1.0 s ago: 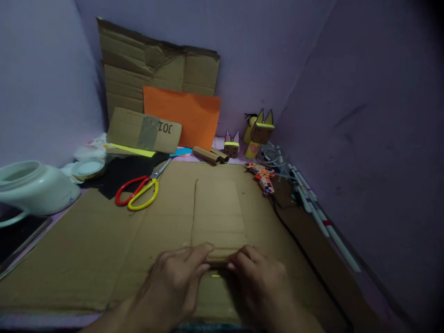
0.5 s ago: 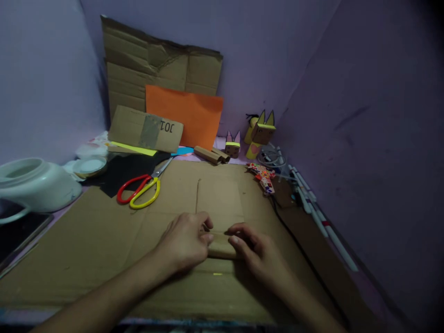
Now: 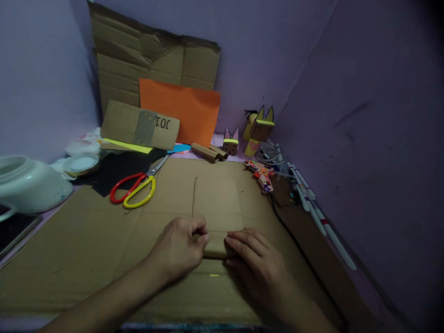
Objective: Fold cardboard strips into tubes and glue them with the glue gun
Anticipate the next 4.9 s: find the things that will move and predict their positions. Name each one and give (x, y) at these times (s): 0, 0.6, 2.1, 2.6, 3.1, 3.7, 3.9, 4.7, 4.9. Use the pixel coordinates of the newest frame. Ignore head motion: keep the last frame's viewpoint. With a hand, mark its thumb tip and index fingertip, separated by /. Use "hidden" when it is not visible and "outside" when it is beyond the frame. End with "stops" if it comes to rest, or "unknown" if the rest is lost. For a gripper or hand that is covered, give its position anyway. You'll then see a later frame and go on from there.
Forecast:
rectangular brown cardboard strip: (218, 220) (217, 219) (244, 189) (228, 220) (224, 215) (219, 216) (219, 215) (217, 210) (217, 211)
left hand: (203, 235)/(204, 242) (200, 251)/(208, 248) (199, 262)/(215, 235) (217, 277)/(229, 250) (208, 260)/(220, 252) (206, 263)/(214, 266) (203, 258)/(212, 263) (213, 230)/(202, 241) (214, 233)/(202, 241)
right hand: (230, 259)/(224, 245) (230, 254)/(221, 244) (254, 231)/(243, 219) (245, 277)/(224, 283) (250, 269)/(243, 248) (229, 255)/(219, 249) (232, 256)/(222, 251) (226, 223)/(230, 238) (233, 237)/(236, 233)

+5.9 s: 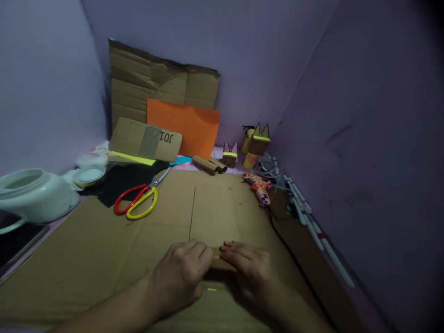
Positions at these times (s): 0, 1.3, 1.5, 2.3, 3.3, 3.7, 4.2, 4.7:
rectangular brown cardboard strip: (214, 229) (221, 231) (222, 232) (217, 229) (211, 242) (212, 227) (212, 253) (217, 238)
left hand: (195, 263)/(206, 270) (211, 247)/(208, 237) (210, 248)/(211, 237) (207, 252)/(203, 248) (198, 263)/(204, 260) (198, 240)/(201, 241) (196, 265)/(206, 267) (194, 252)/(202, 242)
right hand: (237, 266)/(218, 261) outside outside (226, 254)/(230, 248) (229, 261)/(221, 258) (228, 233)/(224, 244) (225, 262)/(219, 260) (232, 257)/(222, 249)

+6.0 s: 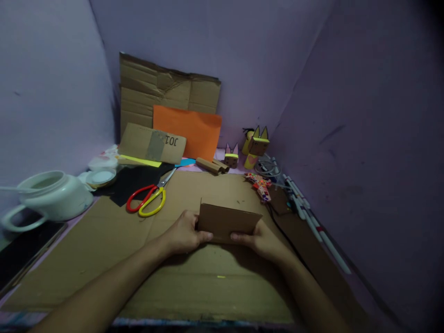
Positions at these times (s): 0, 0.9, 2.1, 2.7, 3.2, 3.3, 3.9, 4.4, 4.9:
rectangular brown cardboard strip: (225, 223) (222, 235) (225, 216) (226, 249) (227, 247) (227, 243) (226, 232) (231, 249) (229, 233)
left hand: (212, 238)/(220, 225) (203, 240)/(209, 239) (208, 231)/(216, 217) (207, 247)/(210, 245) (206, 244)/(215, 225) (203, 241)/(213, 219) (203, 234)/(210, 231) (209, 241)/(212, 240) (203, 235)/(210, 235)
right hand: (230, 238)/(228, 219) (232, 242)/(227, 238) (229, 229)/(228, 211) (235, 241)/(228, 240) unknown

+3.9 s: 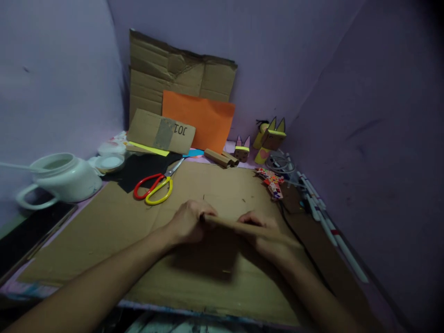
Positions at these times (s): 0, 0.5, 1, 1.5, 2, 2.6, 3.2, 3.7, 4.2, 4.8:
rectangular brown cardboard strip: (232, 227) (237, 244) (236, 228) (235, 229) (240, 232) (237, 206) (242, 242) (237, 192) (241, 188) (235, 181)
left hand: (209, 227)/(217, 224) (215, 234)/(217, 233) (209, 228)/(216, 228) (203, 219)/(209, 222) (210, 219)/(212, 214) (211, 214)/(213, 212) (213, 221)/(218, 219) (209, 206)/(220, 195) (210, 212)/(215, 208) (215, 204)/(218, 198)
right hand: (241, 228)/(237, 226) (249, 235)/(239, 232) (241, 228)/(241, 226) (240, 226)/(241, 228) (247, 227)/(239, 221) (241, 214)/(240, 218) (242, 231)/(230, 221) (234, 207)/(232, 197) (239, 215)/(238, 210) (238, 208)/(236, 203)

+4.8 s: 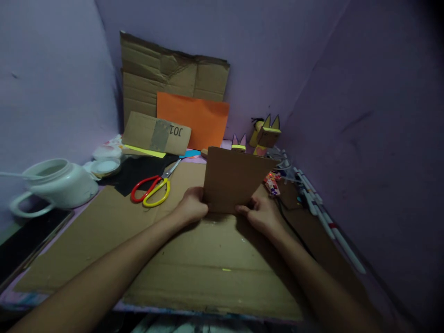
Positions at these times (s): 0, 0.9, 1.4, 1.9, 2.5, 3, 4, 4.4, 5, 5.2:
rectangular brown cardboard strip: (232, 179) (235, 257) (239, 201) (241, 235) (232, 265) (238, 210) (262, 156) (255, 157) (248, 160) (233, 172)
left hand: (213, 204)/(216, 197) (214, 220)/(218, 220) (212, 206)/(216, 202) (212, 224)/(214, 219) (214, 228)/(218, 225) (216, 210)/(213, 207) (174, 167)/(175, 176) (157, 252)/(167, 251) (156, 238)/(149, 249) (175, 198)/(168, 206)
right hand: (236, 206)/(234, 201) (232, 213)/(232, 216) (230, 193)/(229, 188) (235, 220)/(232, 220) (240, 225)/(234, 224) (228, 203)/(228, 199) (248, 191)/(251, 184) (247, 192)/(250, 185) (245, 194)/(247, 185) (239, 195)/(237, 191)

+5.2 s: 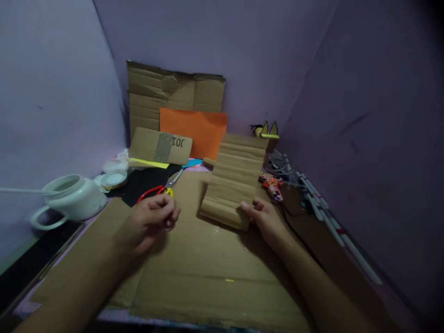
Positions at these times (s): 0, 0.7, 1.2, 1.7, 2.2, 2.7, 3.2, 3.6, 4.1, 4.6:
rectangular brown cardboard strip: (234, 179) (223, 191) stops
left hand: (176, 208)/(170, 216) (225, 218)/(218, 220) (228, 223)/(225, 229) (228, 222)/(231, 224) (210, 204)/(211, 199) (228, 224)/(224, 226) (221, 214)/(218, 228) (215, 208)/(204, 226) (218, 209)/(216, 217) (214, 205)/(215, 212)
right hand: (240, 202)/(237, 199) (226, 219)/(220, 216) (228, 225)/(228, 232) (231, 221)/(233, 229) (234, 218)/(236, 228) (223, 221)/(228, 232) (219, 221)/(219, 233) (222, 219)/(225, 231) (223, 220)/(223, 230) (222, 222)/(227, 241)

